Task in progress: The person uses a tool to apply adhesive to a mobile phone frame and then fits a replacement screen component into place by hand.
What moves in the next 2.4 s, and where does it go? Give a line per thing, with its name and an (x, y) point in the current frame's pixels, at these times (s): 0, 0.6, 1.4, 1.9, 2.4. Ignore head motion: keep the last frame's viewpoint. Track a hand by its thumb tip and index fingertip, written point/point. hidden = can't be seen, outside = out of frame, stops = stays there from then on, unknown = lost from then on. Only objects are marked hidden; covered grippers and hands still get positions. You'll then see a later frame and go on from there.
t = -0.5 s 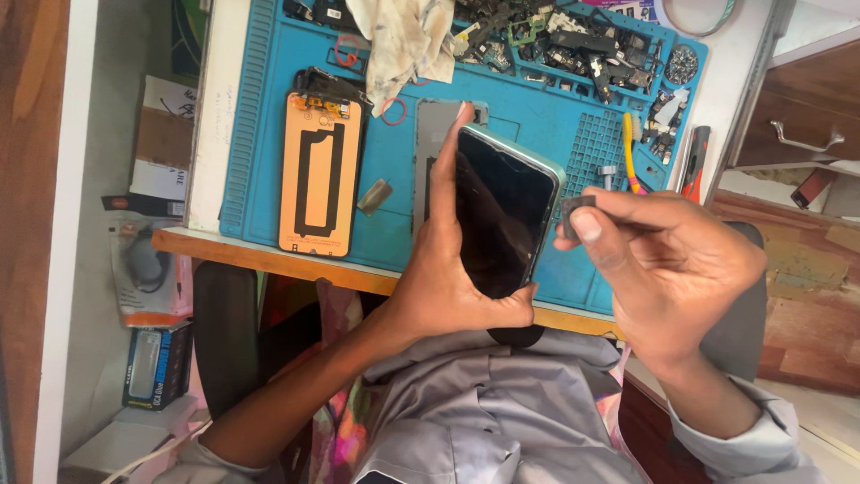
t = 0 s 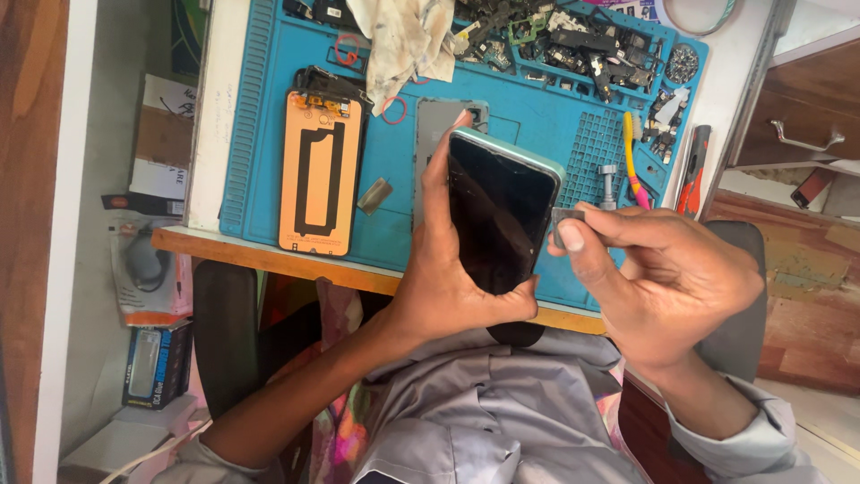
smartphone with mint green frame: (501, 212) (505, 227) (510, 209) (520, 232) (533, 223)
small dark pry pick: (564, 225) (567, 218) (571, 209) (619, 182) (626, 196)
left hand: (535, 276)/(447, 130) (530, 265)/(448, 172) (526, 288)/(453, 136) (536, 312)/(498, 142) (538, 311)/(494, 133)
right hand: (576, 230)/(596, 213) (570, 233)/(596, 234) (579, 209)/(586, 202) (633, 174)/(634, 143) (644, 186)/(657, 159)

